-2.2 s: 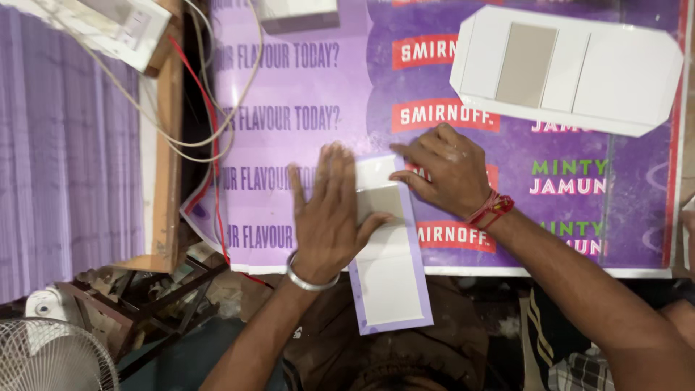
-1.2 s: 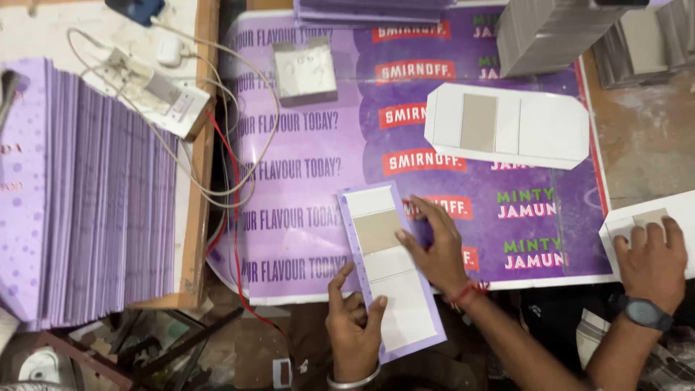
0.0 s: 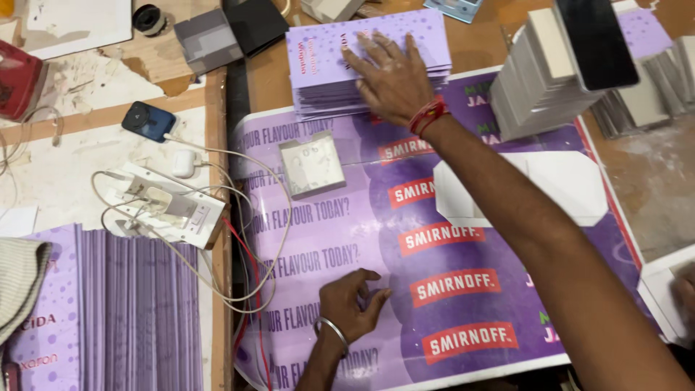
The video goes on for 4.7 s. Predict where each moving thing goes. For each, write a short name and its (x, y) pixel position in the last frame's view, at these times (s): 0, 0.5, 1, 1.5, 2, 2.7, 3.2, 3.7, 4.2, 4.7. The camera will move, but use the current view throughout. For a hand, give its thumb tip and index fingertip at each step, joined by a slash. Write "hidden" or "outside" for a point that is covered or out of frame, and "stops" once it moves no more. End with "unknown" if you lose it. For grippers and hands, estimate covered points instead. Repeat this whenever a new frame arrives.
purple-edged white box cover with grey panel: (521, 189) (520, 197) (457, 327) (451, 333) (443, 356) (430, 312) (424, 311) (431, 314) (429, 314) (424, 311)
left hand: (388, 290)/(376, 277) (383, 288)/(372, 277) (362, 282)/(354, 272) (363, 301)/(358, 291) (399, 344)/(385, 307) (384, 312)/(383, 285) (370, 298)/(368, 284) (461, 324)/(412, 276) (440, 323)/(385, 284) (369, 373)/(326, 356)
right hand: (358, 83)/(346, 44) (463, 246)/(519, 198) (452, 387)/(456, 350) outside/(437, 376) outside/(435, 390) (453, 303)/(448, 265) (446, 291)/(448, 270) (452, 292)/(451, 286) (449, 297)/(453, 282) (416, 316)/(409, 278)

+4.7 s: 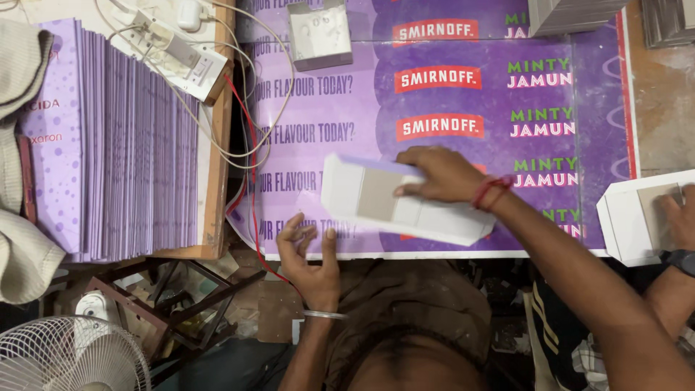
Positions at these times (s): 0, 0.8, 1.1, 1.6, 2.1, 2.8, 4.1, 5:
purple-edged white box cover with grey panel: (406, 201) (387, 204) (381, 201) (383, 214) (380, 208) stops
left hand: (339, 226)/(305, 209) (354, 201)/(360, 176) (350, 188)/(346, 170) (402, 219)/(376, 190) (421, 209)/(380, 166) (385, 194)/(377, 158) (353, 140)/(335, 104) (354, 143)/(344, 107)
right hand: (395, 198)/(398, 168) (424, 216)/(412, 174) (415, 202)/(406, 166) (429, 208)/(410, 189) (420, 203)/(415, 186) (413, 233)/(420, 226) (401, 160)/(409, 133) (398, 161)/(407, 132)

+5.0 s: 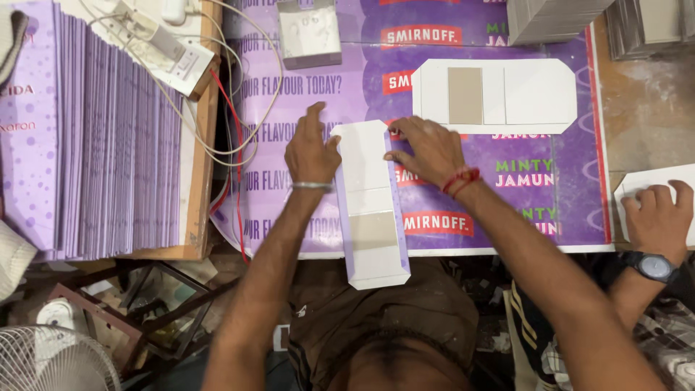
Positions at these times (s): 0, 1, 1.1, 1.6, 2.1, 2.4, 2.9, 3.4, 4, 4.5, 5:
purple-edged white box cover with grey panel: (369, 204) (366, 226) (367, 227) (362, 221) (367, 225) (382, 211) (379, 207) (378, 209) (384, 217) (397, 227) (396, 223)
left hand: (340, 141)/(330, 104) (345, 171)/(339, 160) (350, 172)/(342, 163) (345, 178)/(321, 158) (344, 255)/(336, 224) (344, 194)/(349, 166) (372, 204)/(358, 166) (339, 163)/(328, 106) (350, 160)/(321, 111) (372, 186)/(348, 145) (365, 180)/(346, 147)
right hand: (384, 159)/(393, 129) (385, 179)/(382, 158) (386, 179)/(384, 160) (386, 171)/(393, 163) (397, 165)/(402, 149) (430, 208)/(441, 201) (419, 208)/(422, 207) (397, 152)/(402, 142) (401, 156)/(409, 143) (404, 186)/(414, 133) (402, 179)/(419, 151)

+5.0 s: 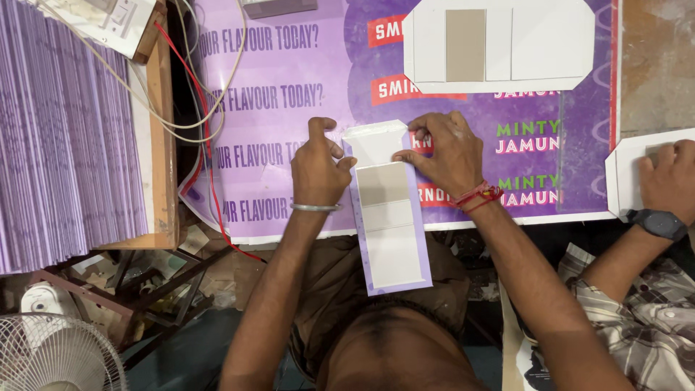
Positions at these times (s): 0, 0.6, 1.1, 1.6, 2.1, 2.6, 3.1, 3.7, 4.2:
purple-edged white box cover with grey panel: (387, 209) (385, 207) (387, 206) (401, 228) (393, 223) (382, 225) (387, 206) (383, 203) (381, 208)
left hand: (353, 160)/(329, 124) (351, 160)/(342, 118) (353, 159)/(346, 117) (365, 178)/(355, 150) (358, 172)/(347, 163) (354, 224)/(331, 208) (369, 247)/(346, 216) (364, 248)/(341, 218) (363, 250)/(341, 220)
right hand: (394, 159)/(413, 127) (394, 159)/(413, 132) (394, 159)/(413, 133) (397, 177)/(404, 135) (382, 157)/(397, 149) (381, 159)/(403, 158) (433, 172)/(433, 141) (469, 195)/(468, 190) (461, 204)/(461, 197)

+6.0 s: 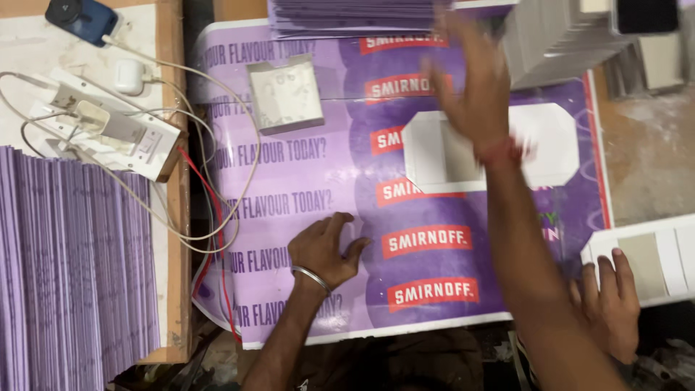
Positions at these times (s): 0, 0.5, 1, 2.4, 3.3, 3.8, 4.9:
purple-edged white box cover with grey panel: (491, 149) (425, 277) (403, 286) (383, 294) (382, 270) (376, 265) (374, 267)
left hand: (366, 238)/(348, 219) (357, 272)/(333, 251) (334, 284)/(333, 260) (378, 310)/(338, 285) (350, 268)/(355, 239) (366, 291)/(320, 254) (383, 277)/(336, 232)
right hand: (420, 54)/outside (419, 347)/(401, 319) (414, 303)/(409, 249) (397, 290)/(398, 248) (416, 278)/(396, 229) (412, 251)/(400, 241) (614, 232)/(623, 241)

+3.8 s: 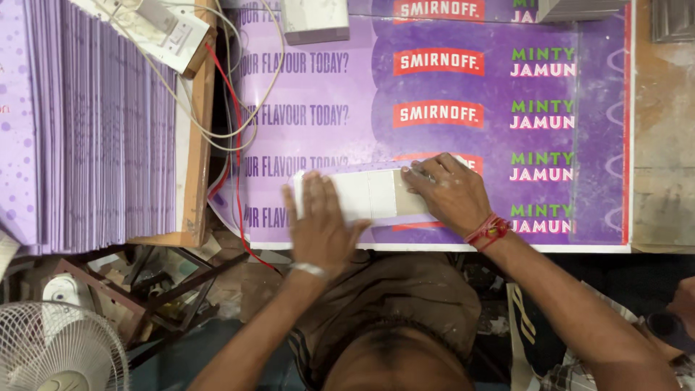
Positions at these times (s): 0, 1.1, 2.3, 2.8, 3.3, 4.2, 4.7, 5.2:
purple-edged white box cover with grey panel: (380, 195) (373, 190) (369, 190) (368, 191) (362, 195) (369, 195) (369, 195) (377, 207)
left hand: (368, 223)/(328, 181) (385, 201)/(345, 152) (385, 200)/(343, 152) (384, 200)/(342, 152) (373, 186)/(339, 150) (310, 269)/(302, 259) (305, 210)/(289, 198) (317, 225)/(274, 202)
right hand: (417, 184)/(407, 173) (638, 208)/(647, 219) (625, 200)/(635, 204) (622, 218)/(625, 206) unknown

